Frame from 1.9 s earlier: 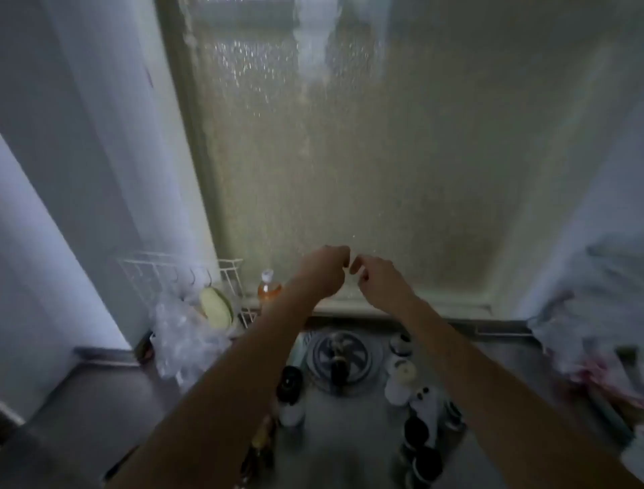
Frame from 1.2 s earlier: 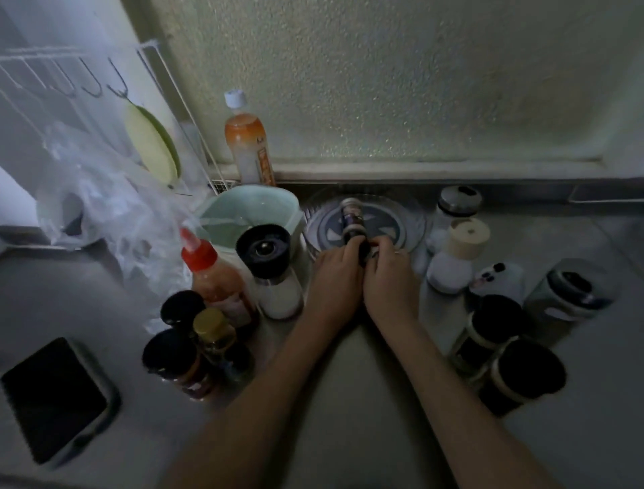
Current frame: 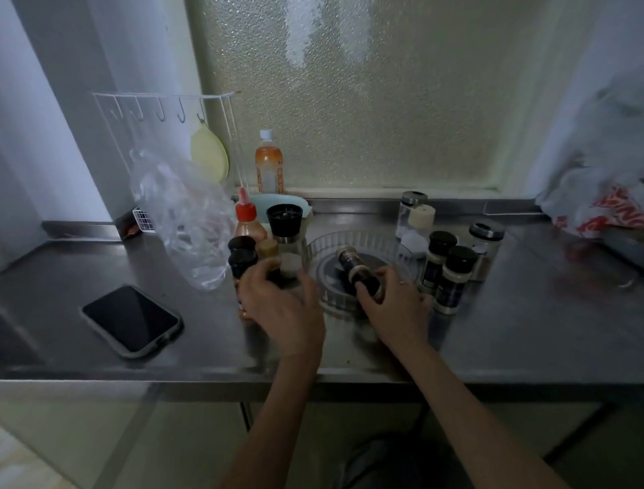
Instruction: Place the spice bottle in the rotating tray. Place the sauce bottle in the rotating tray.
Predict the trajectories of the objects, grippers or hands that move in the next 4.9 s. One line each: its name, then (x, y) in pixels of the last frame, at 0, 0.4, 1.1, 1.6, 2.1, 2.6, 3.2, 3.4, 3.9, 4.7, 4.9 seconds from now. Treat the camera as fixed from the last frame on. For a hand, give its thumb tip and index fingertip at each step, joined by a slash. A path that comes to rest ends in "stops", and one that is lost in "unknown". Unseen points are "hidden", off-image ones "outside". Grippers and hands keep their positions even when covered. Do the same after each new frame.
black-capped pale spice bottle: (359, 272) (370, 256) (349, 235) stops
black-capped red spice bottle: (243, 277) (250, 279) (343, 253) (328, 230) stops
black-capped pale spice bottle: (454, 280) (454, 280) (454, 276) (410, 243) (376, 259) (360, 252) stops
small yellow-capped dark bottle: (269, 257) (269, 257) (269, 257) (273, 263) (322, 254) (335, 253) stops
black-capped pale spice bottle: (436, 262) (436, 262) (436, 262) (436, 262) (436, 262) (435, 260) (391, 248) (385, 246) (370, 238) stops
black-capped brown spice bottle: (243, 245) (243, 245) (243, 245) (243, 245) (243, 245) (243, 245) (246, 247) (296, 224) (326, 224) stops
red-nozzle sauce bottle: (249, 224) (249, 224) (249, 224) (249, 224) (249, 224) (249, 224) (249, 224) (249, 224) (249, 224) (273, 224) (297, 226)
steel-lidded jar of brown seasoning: (481, 249) (481, 249) (481, 249) (481, 249) (481, 249) (481, 249) (481, 249) (481, 249) (481, 249) (470, 232) (418, 231)
left hand: (296, 270)/(271, 261) (265, 279)/(238, 282) (357, 264)/(333, 242) (287, 273)/(256, 264) (333, 264)/(316, 251) (323, 268)/(308, 251) (268, 247)/(243, 241) (315, 237)/(298, 214) (281, 241)/(271, 229) (301, 239)/(262, 220) (319, 244)/(290, 221)
right hand: (360, 282)/(375, 276) (365, 249)/(384, 243) (450, 252)/(488, 232) (401, 240)/(420, 215) (367, 269)/(394, 247) (428, 249)/(464, 230) (385, 246)/(398, 225) (390, 248)/(399, 235) (446, 243)/(455, 239) (448, 229)/(483, 218) (404, 231)/(425, 219)

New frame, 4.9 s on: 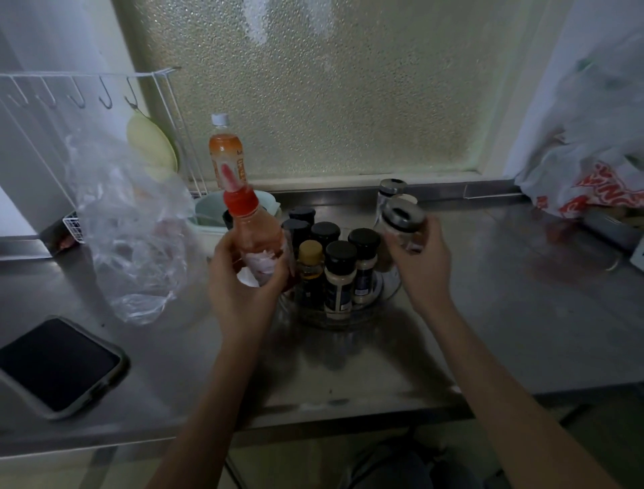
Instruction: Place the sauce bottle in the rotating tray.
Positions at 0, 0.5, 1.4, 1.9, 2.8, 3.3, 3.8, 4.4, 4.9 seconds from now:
black-capped red spice bottle: (302, 216) (302, 216) hidden hidden hidden (340, 197) (346, 258) stops
black-capped brown spice bottle: (295, 235) hidden hidden hidden (353, 221) (324, 223) stops
red-nozzle sauce bottle: (257, 237) (281, 234) (285, 217) stops
steel-lidded jar of brown seasoning: (401, 228) (378, 263) (375, 268) stops
black-topped glass salt grinder: (242, 247) (242, 247) (251, 232) (251, 230) (242, 228) (230, 219) (224, 221) (221, 249) (322, 267)
left hand: (286, 254)/(249, 228) (303, 257)/(280, 229) (268, 248)/(238, 237) (270, 250)/(240, 233) (266, 245)/(240, 238) (259, 237)/(233, 226) (253, 237)/(226, 225) (265, 249)/(227, 233) (342, 264)/(309, 244)
right hand: (385, 230)/(408, 214) (388, 239)/(386, 241) (374, 246)/(360, 234) (371, 232)/(365, 239) (361, 233)/(357, 238) (359, 234)/(347, 215) (368, 249)/(354, 233) (367, 327)/(347, 306) (337, 339)/(325, 312)

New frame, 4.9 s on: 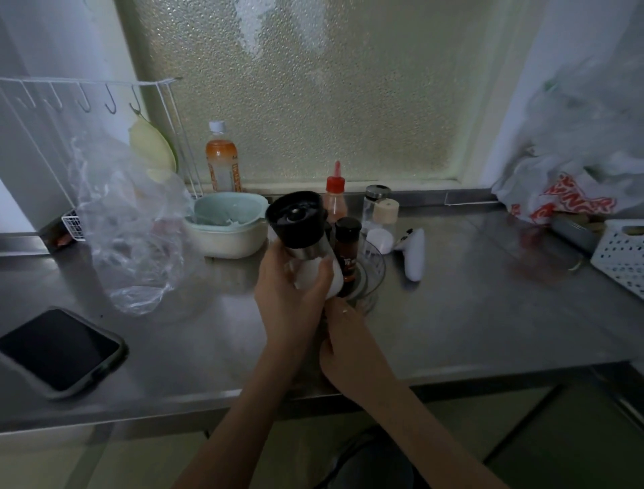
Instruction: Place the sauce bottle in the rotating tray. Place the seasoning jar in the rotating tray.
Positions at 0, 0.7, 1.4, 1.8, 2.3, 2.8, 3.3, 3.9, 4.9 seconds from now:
black-topped glass salt grinder: (306, 240) (292, 247) (291, 248) (290, 245) (291, 246) (291, 247) (287, 245) (285, 239) (281, 230)
cream-capped salt shaker: (382, 226) (382, 226) (393, 206) (362, 241) (348, 239) (348, 239) (348, 239) (348, 239) (346, 263)
steel-lidded jar of white seasoning: (374, 203) (374, 203) (374, 203) (374, 203) (374, 203) (383, 198) (436, 208) (321, 261) (308, 262)
left hand: (327, 255)/(298, 238) (311, 264)/(282, 250) (310, 276)/(274, 249) (309, 272)/(276, 249) (311, 273)/(276, 248) (310, 275)/(274, 250) (307, 274)/(274, 249) (320, 281)/(306, 262) (326, 289)/(296, 250)
right hand: (322, 325)/(313, 303) (391, 241)/(394, 221) (389, 200)/(413, 188) (361, 236)/(382, 214) (388, 193)/(399, 167) (360, 207)/(373, 191) (445, 198)/(467, 176) (303, 264)/(330, 230) (342, 284)/(355, 252)

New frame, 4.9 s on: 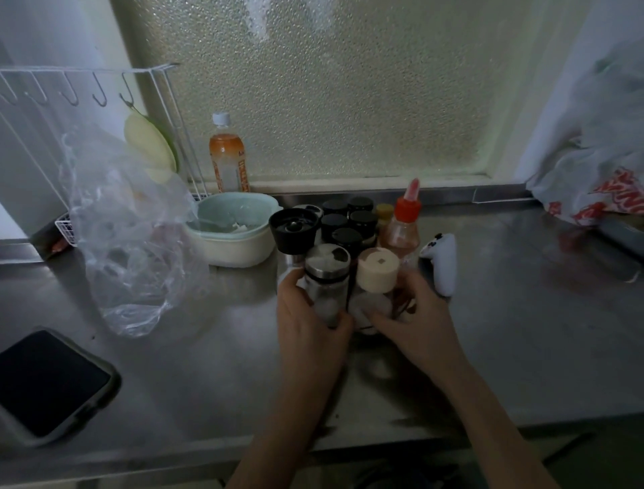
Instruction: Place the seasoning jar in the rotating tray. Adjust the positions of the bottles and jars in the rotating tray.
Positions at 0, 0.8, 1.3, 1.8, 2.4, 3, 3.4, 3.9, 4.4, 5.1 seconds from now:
black-capped pale spice bottle: (360, 206) (360, 206) (360, 206) (360, 206) (360, 206) (360, 206) (360, 206) (360, 206) (360, 206) (359, 283)
small yellow-capped dark bottle: (383, 214) (383, 214) (383, 214) (383, 214) (383, 214) (383, 214) (383, 214) (383, 214) (383, 214) (327, 295)
red-nozzle sauce bottle: (401, 234) (401, 234) (401, 234) (401, 234) (401, 234) (401, 234) (401, 234) (288, 235) (287, 251) (286, 248)
steel-lidded jar of brown seasoning: (309, 213) (309, 213) (275, 240) (260, 296) (354, 219) stops
black-topped glass salt grinder: (294, 243) (294, 242) (228, 227) (247, 229) (293, 257) (393, 232) stops
cream-capped salt shaker: (373, 287) (304, 221) stops
steel-lidded jar of white seasoning: (326, 282) (324, 211) stops
left hand: (346, 312)/(311, 267) (307, 273)/(297, 233) (255, 236)/(219, 219) (271, 241)/(238, 225) (304, 273)/(292, 238) (292, 260)/(302, 275) (265, 245)/(267, 235) (295, 273)/(292, 251) (320, 287)/(303, 235) (340, 302)/(322, 291)
right hand: (365, 307)/(381, 269) (330, 197)/(313, 169) (290, 238)/(282, 207) (272, 271)/(271, 263) (375, 332)/(373, 329) (429, 309)/(409, 287) (348, 351)/(340, 322) (384, 333)/(380, 320) (401, 311)/(408, 289) (353, 309)/(366, 288)

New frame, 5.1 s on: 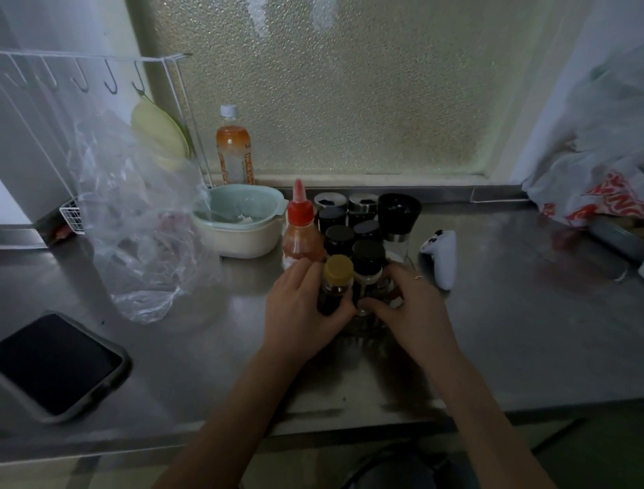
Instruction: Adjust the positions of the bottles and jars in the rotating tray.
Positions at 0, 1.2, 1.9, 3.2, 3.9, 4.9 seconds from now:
clear round rotating tray: (352, 300) (352, 300) (352, 300) (353, 294) (340, 234) (341, 224)
small yellow-capped dark bottle: (336, 283) (336, 279) (334, 275) (324, 208) stops
black-capped pale spice bottle: hidden (393, 260) (386, 271) (367, 209) stops
left hand: (348, 291)/(330, 280) (355, 287)/(334, 284) (355, 290)/(327, 270) (343, 317)/(329, 314) (339, 247)/(327, 247) (333, 223)/(314, 212)
right hand: (359, 299)/(372, 278) (358, 294)/(371, 306) (380, 285)/(404, 282) (377, 314)/(373, 316) (364, 243)/(360, 247) (362, 237)/(358, 240)

